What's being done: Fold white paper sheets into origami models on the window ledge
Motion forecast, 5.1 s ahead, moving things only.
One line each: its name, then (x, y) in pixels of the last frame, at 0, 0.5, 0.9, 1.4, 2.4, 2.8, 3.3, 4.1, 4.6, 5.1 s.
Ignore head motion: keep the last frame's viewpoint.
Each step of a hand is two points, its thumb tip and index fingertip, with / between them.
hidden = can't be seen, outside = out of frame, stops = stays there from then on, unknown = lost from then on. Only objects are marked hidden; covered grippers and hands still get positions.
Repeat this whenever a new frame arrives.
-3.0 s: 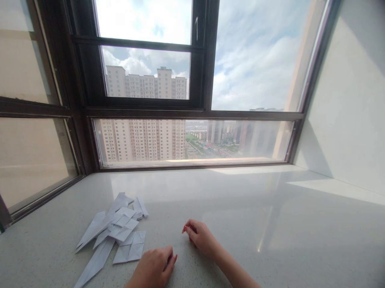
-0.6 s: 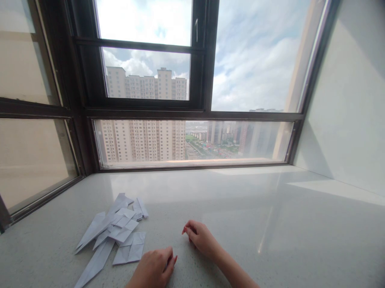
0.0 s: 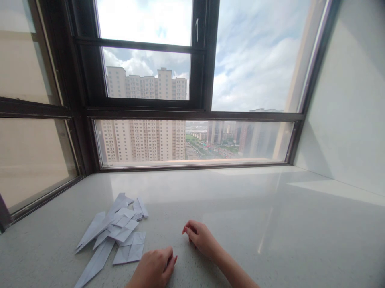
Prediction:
folded white paper square: (130, 249) (130, 249) (130, 249) (130, 249) (130, 249) (130, 249) (130, 249) (130, 249) (130, 249) (122, 252)
left hand: (174, 257)/(170, 269) (174, 257)/(170, 268) (174, 256)/(171, 268) (175, 257)/(170, 269) (174, 256)/(171, 266) (174, 255)/(172, 263) (174, 256)/(172, 265) (173, 255)/(172, 264) (159, 240)/(161, 239) (139, 249)/(149, 231)

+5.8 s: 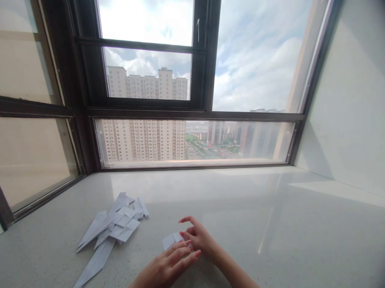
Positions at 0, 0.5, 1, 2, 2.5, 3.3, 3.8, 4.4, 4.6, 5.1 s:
folded white paper square: (172, 243) (178, 257) (179, 255) (192, 230) (175, 225) (158, 215) (162, 217) (175, 234) (174, 236) (168, 231)
folded white paper square: (125, 230) (125, 230) (125, 230) (166, 256) (168, 258) (170, 255) (182, 231) (181, 234) (179, 235) (190, 222)
folded white paper square: (124, 217) (124, 217) (124, 217) (166, 232) hidden hidden (169, 238) stops
pile of white paper airplanes: (107, 230) (107, 230) (109, 231) (142, 241) (134, 242) stops
left hand: (184, 270)/(200, 257) (152, 221)/(157, 210) (118, 213)/(116, 207) (145, 216)/(143, 208) (171, 224)/(167, 208) (155, 220)/(159, 213) (165, 225)/(162, 209) (181, 249)/(172, 215) (174, 249)/(172, 216) (171, 234)/(168, 216)
right hand: (180, 233)/(180, 226) (183, 242)/(178, 231) (183, 242)/(178, 233) (197, 220)/(194, 217) (188, 218)/(187, 216) (176, 245)/(183, 243) (190, 218)/(192, 227) (188, 220)/(189, 228) (185, 223)/(188, 230) (197, 213)/(195, 210)

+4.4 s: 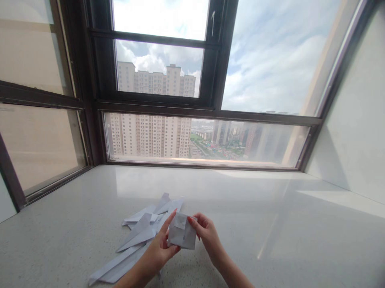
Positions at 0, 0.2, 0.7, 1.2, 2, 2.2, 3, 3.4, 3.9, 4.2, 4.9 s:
folded white paper square: (179, 232) (177, 233) (172, 228) (177, 238) (177, 237) (177, 237) (176, 237) (176, 237) (161, 215) (157, 213) (156, 215)
folded white paper square: (183, 231) (181, 232) (192, 220) (180, 232) (180, 236) (181, 237) (179, 236) (179, 236) (161, 215) (158, 212) (156, 214)
left hand: (183, 247)/(175, 212) (175, 245)/(175, 213) (172, 231)/(171, 212) (183, 249)/(184, 221) (177, 235)/(173, 210) (179, 236)/(184, 225) (181, 244)/(185, 230) (180, 242)/(183, 226) (164, 221)/(166, 211) (160, 218)/(162, 208) (158, 219)/(159, 211)
right hand: (191, 218)/(191, 226) (187, 221)/(189, 229) (200, 212)/(197, 209) (186, 224)/(186, 221) (184, 228)/(184, 225) (183, 229)/(184, 226) (183, 229)/(184, 222) (183, 228)/(183, 219) (184, 224)/(182, 221) (170, 260)/(170, 228) (185, 239)/(184, 245)

